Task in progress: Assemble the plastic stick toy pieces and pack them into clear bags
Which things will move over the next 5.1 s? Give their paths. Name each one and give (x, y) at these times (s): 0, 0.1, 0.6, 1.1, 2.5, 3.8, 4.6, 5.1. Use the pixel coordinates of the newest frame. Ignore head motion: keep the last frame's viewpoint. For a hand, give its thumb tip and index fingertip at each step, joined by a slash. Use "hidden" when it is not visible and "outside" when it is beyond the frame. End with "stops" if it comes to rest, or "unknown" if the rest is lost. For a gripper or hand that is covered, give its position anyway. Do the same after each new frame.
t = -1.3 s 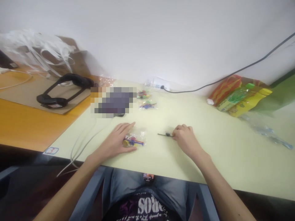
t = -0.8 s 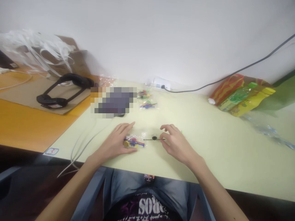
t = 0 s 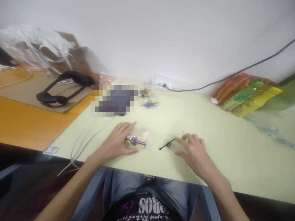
black plastic stick toy piece: (168, 144) (168, 144) (168, 145) (164, 132) (141, 128) (150, 124) (150, 124) hidden
green plastic stick toy piece: (185, 136) (185, 136) (185, 136) (185, 136) (185, 136) (185, 136) (185, 136) (171, 126)
clear bag of colorful stick toy pieces: (136, 140) (136, 140) (136, 140) (136, 140) (138, 141) (151, 134) (154, 126) (153, 126)
left hand: (137, 150)/(137, 123) (137, 150)/(137, 123) (138, 147)/(138, 123) (140, 142)/(141, 119) (141, 144)/(143, 122) (149, 141)/(154, 120) (153, 137)/(158, 116) (153, 137)/(158, 116)
right hand: (177, 150)/(175, 142) (180, 148)/(174, 142) (174, 141)/(173, 142) (175, 134)/(172, 137) (147, 127)/(148, 126) (179, 139)/(180, 143) (191, 143)/(189, 146) (178, 132)/(176, 135)

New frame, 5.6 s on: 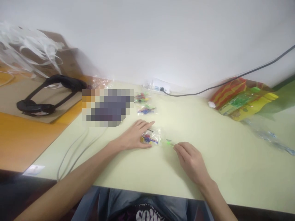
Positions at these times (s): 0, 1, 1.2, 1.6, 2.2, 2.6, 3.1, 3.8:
green plastic stick toy piece: (168, 142) (152, 129) (156, 129) (150, 131) (149, 131) hidden hidden hidden
left hand: (152, 147)/(157, 124) (153, 146)/(156, 122) (152, 146)/(156, 121) (153, 145)/(157, 121) (155, 145)/(156, 121) (163, 129)/(161, 126) (159, 122)/(156, 127) (157, 123)/(152, 125)
right hand: (180, 150)/(175, 150) (159, 129)/(159, 130) (161, 130)/(162, 130) (155, 132)/(154, 132) (164, 133)/(163, 122) (169, 130)/(164, 121) (166, 130)/(166, 120) (168, 131)/(168, 122)

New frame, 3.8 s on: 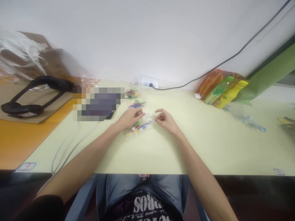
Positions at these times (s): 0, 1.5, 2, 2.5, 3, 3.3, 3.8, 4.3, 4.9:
clear bag of colorful stick toy pieces: (140, 127) (141, 125) (144, 121) (146, 124) (145, 124) (146, 124) (146, 125) (145, 126) (147, 128)
left hand: (145, 114)/(141, 117) (145, 114)/(143, 116) (143, 107)/(139, 113) (147, 112)/(146, 115) (146, 113)/(142, 115) (145, 113)/(139, 115) (143, 110)/(141, 112) (144, 114)/(142, 110) (142, 113)/(142, 113)
right hand: (156, 120)/(155, 113) (162, 118)/(162, 114) (153, 118)/(156, 112) (157, 119)/(159, 113) (155, 116)/(158, 117) stops

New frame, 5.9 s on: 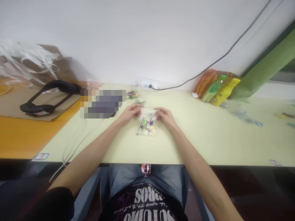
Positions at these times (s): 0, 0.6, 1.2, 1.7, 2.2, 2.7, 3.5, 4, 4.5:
clear bag of colorful stick toy pieces: (147, 123) (147, 123) (147, 124) (147, 124) (147, 125) (148, 125) (149, 123) (156, 108) (154, 105)
left hand: (141, 109)/(143, 108) (142, 109)/(144, 108) (140, 110)/(141, 110) (139, 111)/(140, 113) (143, 108)/(144, 110) (146, 114)/(145, 115) (145, 111)/(143, 114) (138, 106)/(140, 104) (136, 106)/(140, 103)
right hand: (156, 112)/(154, 110) (157, 112)/(154, 110) (157, 113)/(154, 112) (158, 115)/(154, 114) (159, 114)/(155, 114) (154, 113)/(159, 111) (157, 111)/(157, 113) (165, 101)/(166, 102) (164, 106)/(165, 102)

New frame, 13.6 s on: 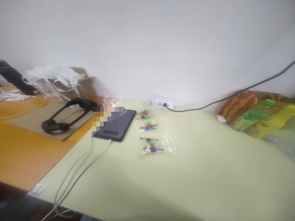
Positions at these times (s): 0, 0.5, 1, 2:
clear bag of colorful stick toy pieces: (155, 145) (155, 145) (155, 145) (162, 145)

